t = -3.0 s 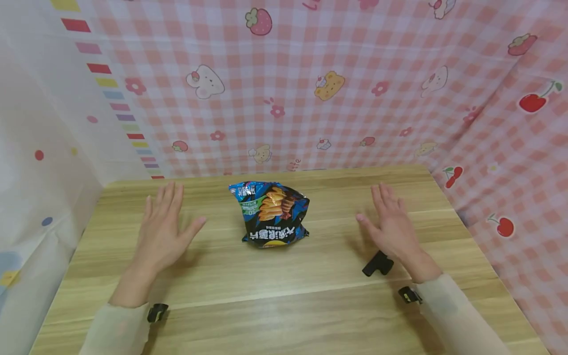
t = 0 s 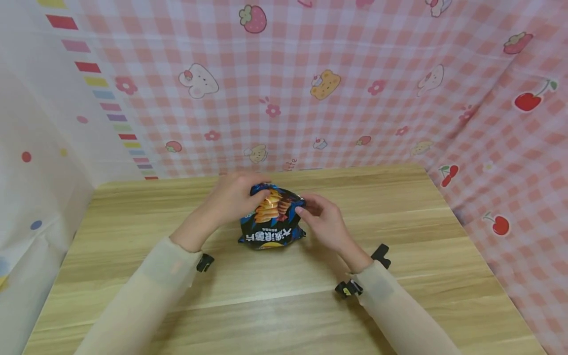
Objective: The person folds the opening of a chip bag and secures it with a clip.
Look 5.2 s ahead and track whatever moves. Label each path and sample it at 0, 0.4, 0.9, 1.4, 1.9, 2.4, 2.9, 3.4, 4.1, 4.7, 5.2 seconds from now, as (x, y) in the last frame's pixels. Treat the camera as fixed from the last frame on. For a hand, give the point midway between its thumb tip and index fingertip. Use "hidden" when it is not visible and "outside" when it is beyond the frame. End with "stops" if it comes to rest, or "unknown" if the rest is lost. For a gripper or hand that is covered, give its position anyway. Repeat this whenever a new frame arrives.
right hand: (295, 202) (297, 206) (297, 204) (298, 206) (298, 207) (301, 205) (296, 205) (297, 206) (296, 203) (305, 202) (341, 210)

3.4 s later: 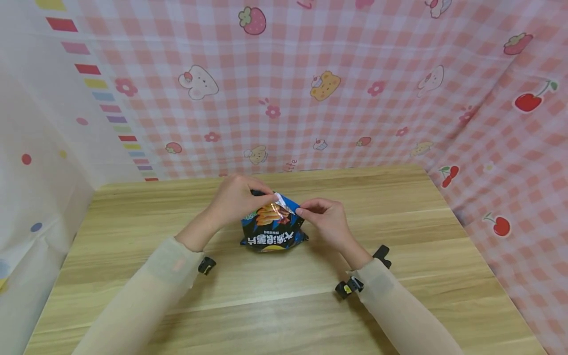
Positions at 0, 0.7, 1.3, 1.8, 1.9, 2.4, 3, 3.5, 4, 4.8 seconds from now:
right hand: (297, 207) (297, 204) (305, 203) (341, 211) (346, 216) (371, 234) (377, 252) (378, 261) (377, 262) (367, 249)

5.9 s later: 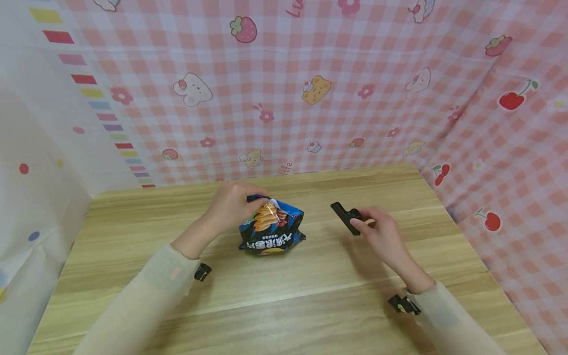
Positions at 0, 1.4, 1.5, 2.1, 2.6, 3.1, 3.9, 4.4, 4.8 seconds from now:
black bag clip: (348, 218) (305, 200) (303, 200) (293, 202) (291, 204) (289, 204) (293, 200) (287, 204) (283, 204)
right hand: (348, 215) (307, 197) (306, 197) (296, 199) (294, 199) (292, 200) (296, 197) (290, 200) (285, 201)

